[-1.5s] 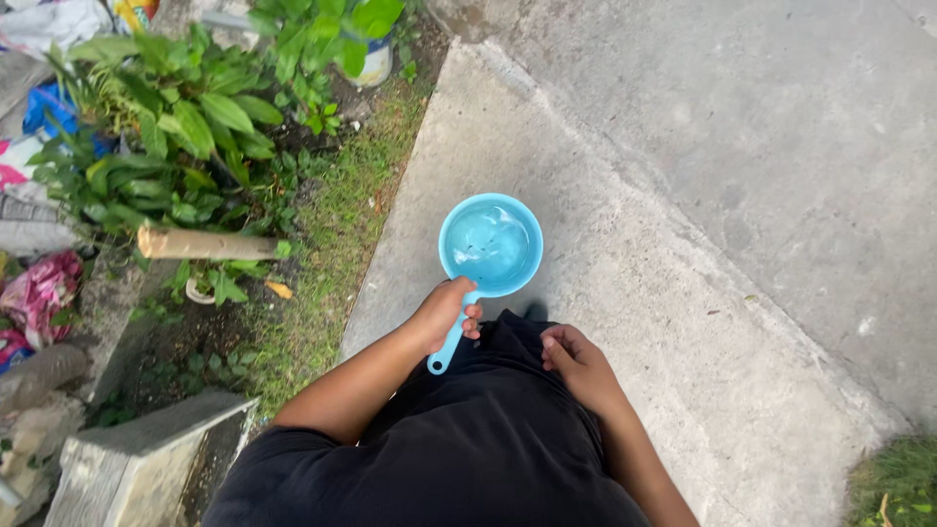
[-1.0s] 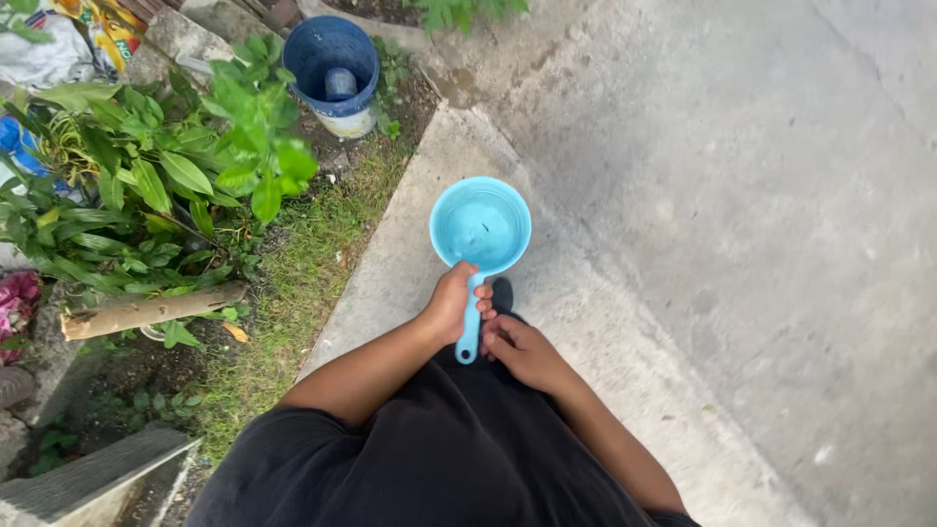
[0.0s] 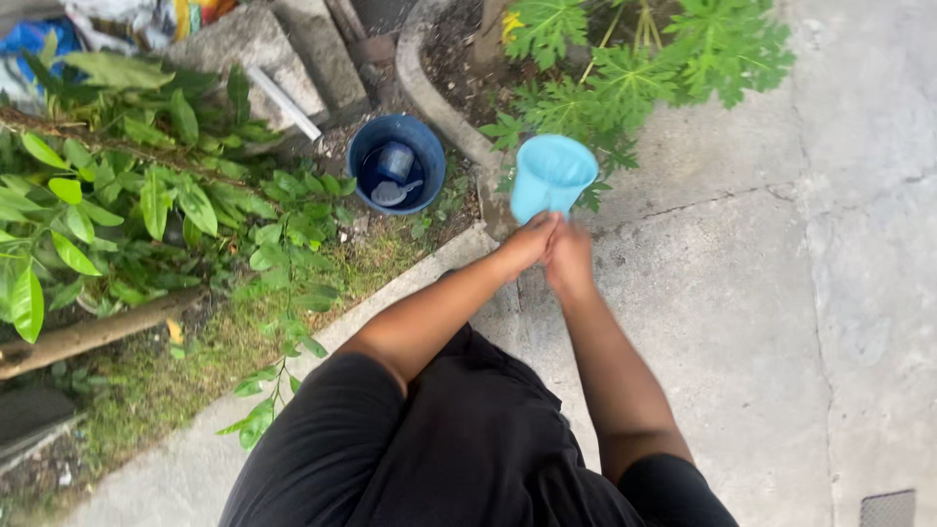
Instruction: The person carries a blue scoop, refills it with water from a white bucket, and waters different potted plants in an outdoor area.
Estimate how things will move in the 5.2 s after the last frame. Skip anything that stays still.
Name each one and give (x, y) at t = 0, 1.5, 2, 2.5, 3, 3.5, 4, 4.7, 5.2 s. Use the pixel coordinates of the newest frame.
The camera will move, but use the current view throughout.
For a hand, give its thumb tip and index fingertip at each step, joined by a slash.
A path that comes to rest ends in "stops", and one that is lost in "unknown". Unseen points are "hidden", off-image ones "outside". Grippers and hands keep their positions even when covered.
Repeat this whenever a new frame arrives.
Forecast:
light blue plastic scoop: (552, 179) (624, 109) (630, 132) (570, 201) (486, 258) (405, 267) (443, 314) (389, 284) (568, 366)
left hand: (558, 210)/(568, 218) (490, 241)/(497, 231) (479, 249)/(491, 237) (481, 266)/(493, 252) (492, 336)/(496, 314) (403, 412)/(410, 393) (367, 399)/(392, 394) (370, 371)/(407, 383) (548, 381)/(569, 383)
right hand: (556, 220)/(551, 232) (639, 123)/(633, 128) (662, 165)/(652, 178) (619, 237)/(616, 250) (512, 260)/(519, 268) (440, 282)/(446, 290) (467, 330)/(473, 337) (441, 335)/(444, 347) (606, 450)/(599, 452)

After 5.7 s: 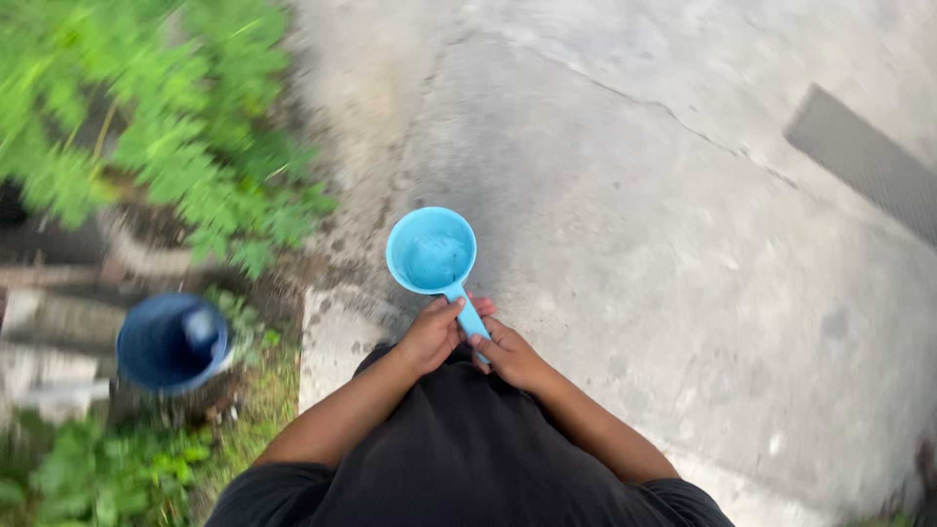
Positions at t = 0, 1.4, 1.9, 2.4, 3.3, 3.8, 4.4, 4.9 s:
light blue plastic scoop: (433, 258) (766, 83) outside outside outside outside outside outside
left hand: (460, 299)/(472, 298) (727, 114)/(723, 135) outside/(847, 24) outside outside outside outside outside
right hand: (475, 334)/(467, 337) (734, 119)/(730, 127) (885, 1)/(881, 3) outside outside outside outside outside

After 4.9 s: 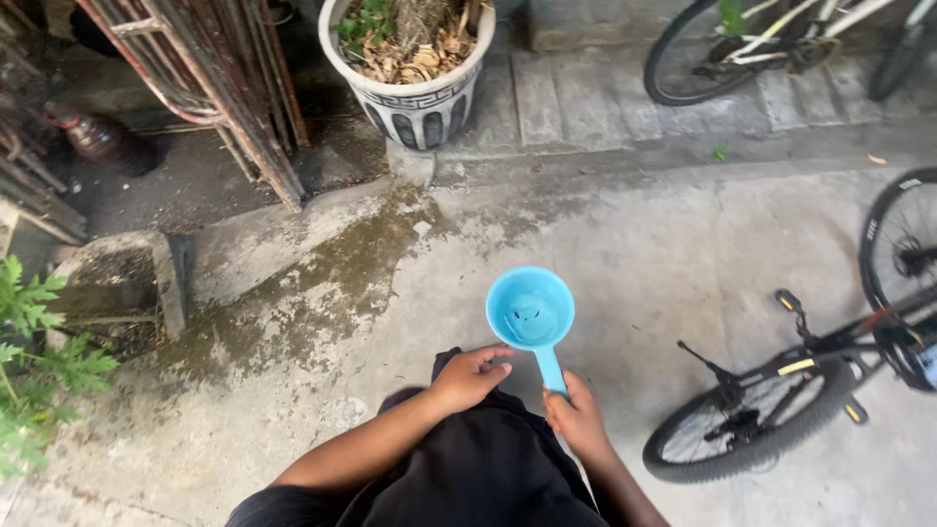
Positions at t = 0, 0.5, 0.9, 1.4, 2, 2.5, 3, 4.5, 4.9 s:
light blue plastic scoop: (531, 315) (473, 139) (421, 36) (373, 7) outside outside outside (392, 16) (425, 110)
left hand: (506, 371)/(510, 355) (479, 188)/(488, 185) (437, 63)/(448, 63) (410, 21)/(413, 20) outside outside outside (421, 33)/(425, 36) (457, 112)/(454, 117)
right hand: (549, 393)/(545, 393) (505, 192)/(499, 188) (457, 81)/(453, 79) (425, 12)/outside outside outside outside (442, 24)/(437, 16) (478, 86)/(457, 86)

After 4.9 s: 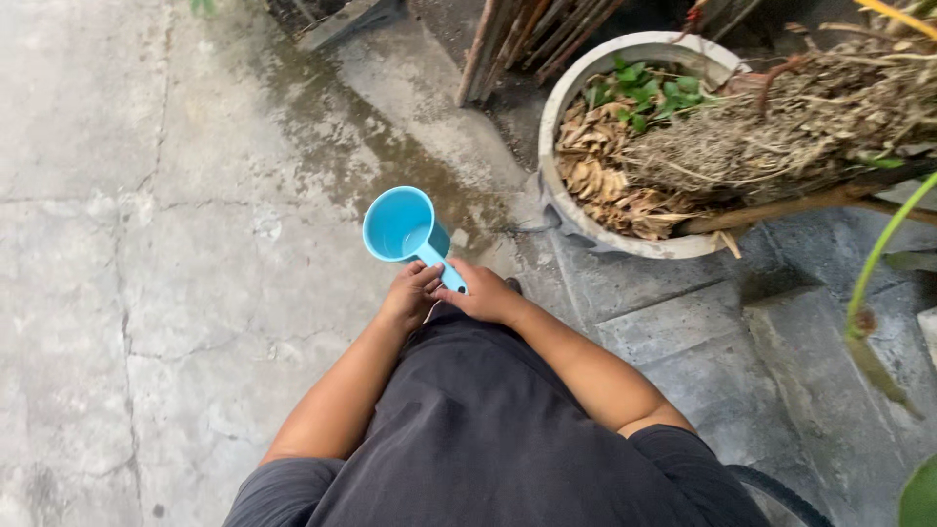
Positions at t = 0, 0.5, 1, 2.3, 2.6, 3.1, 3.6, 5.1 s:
light blue plastic scoop: (406, 230) (241, 380) (187, 415) outside outside outside outside outside
left hand: (437, 267)/(436, 263) (283, 412)/(279, 403) (236, 439)/(234, 428) outside outside outside outside outside
right hand: (443, 290)/(449, 260) (323, 432)/(321, 397) (262, 456)/(263, 434) outside outside outside outside outside

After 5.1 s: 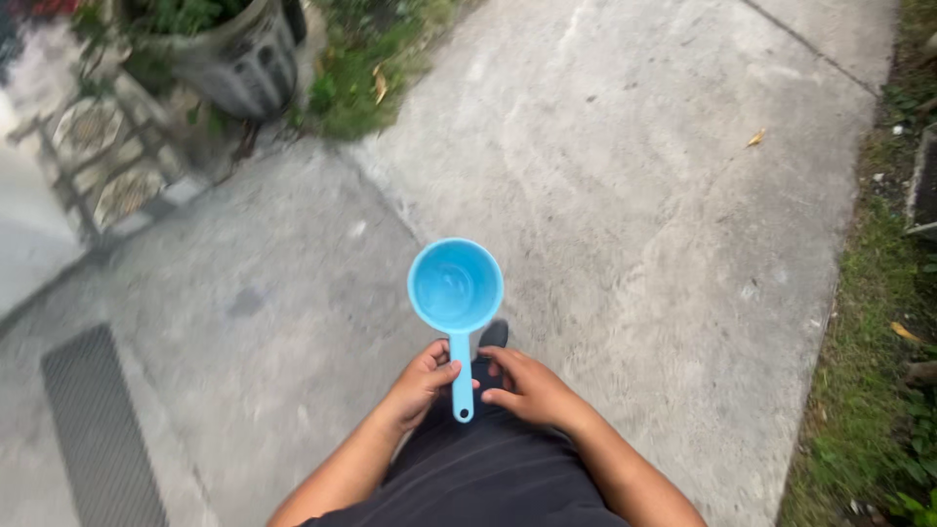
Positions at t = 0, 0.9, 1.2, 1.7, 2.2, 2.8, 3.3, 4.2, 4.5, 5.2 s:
light blue plastic scoop: (455, 294) outside outside outside outside outside outside outside outside outside
left hand: (460, 361)/(465, 352) outside outside outside outside outside outside outside outside outside
right hand: (491, 408)/(484, 361) outside outside outside outside outside outside outside outside outside

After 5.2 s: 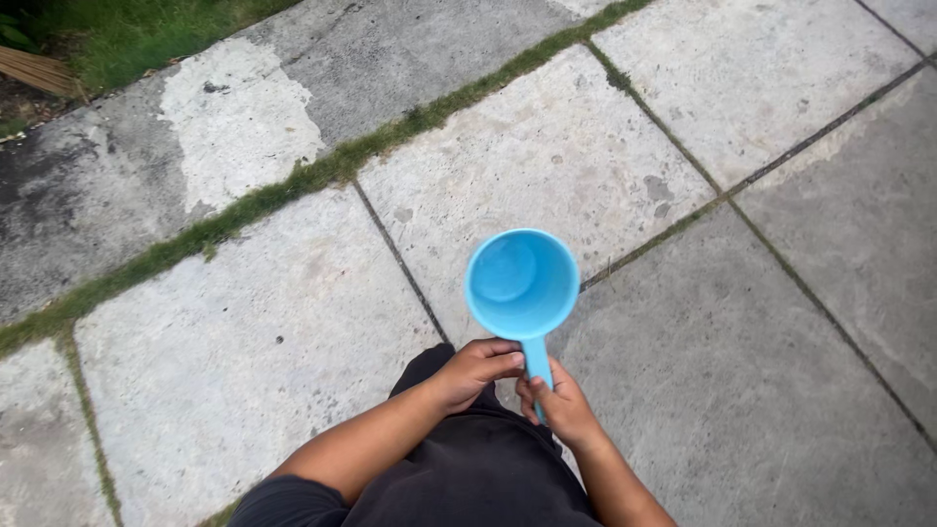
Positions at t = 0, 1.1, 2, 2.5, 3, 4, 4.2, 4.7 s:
light blue plastic scoop: (523, 293) outside outside outside outside outside outside outside
left hand: (517, 356)/(534, 350) outside outside outside outside outside outside outside
right hand: (540, 372)/(521, 365) outside outside outside outside outside outside outside

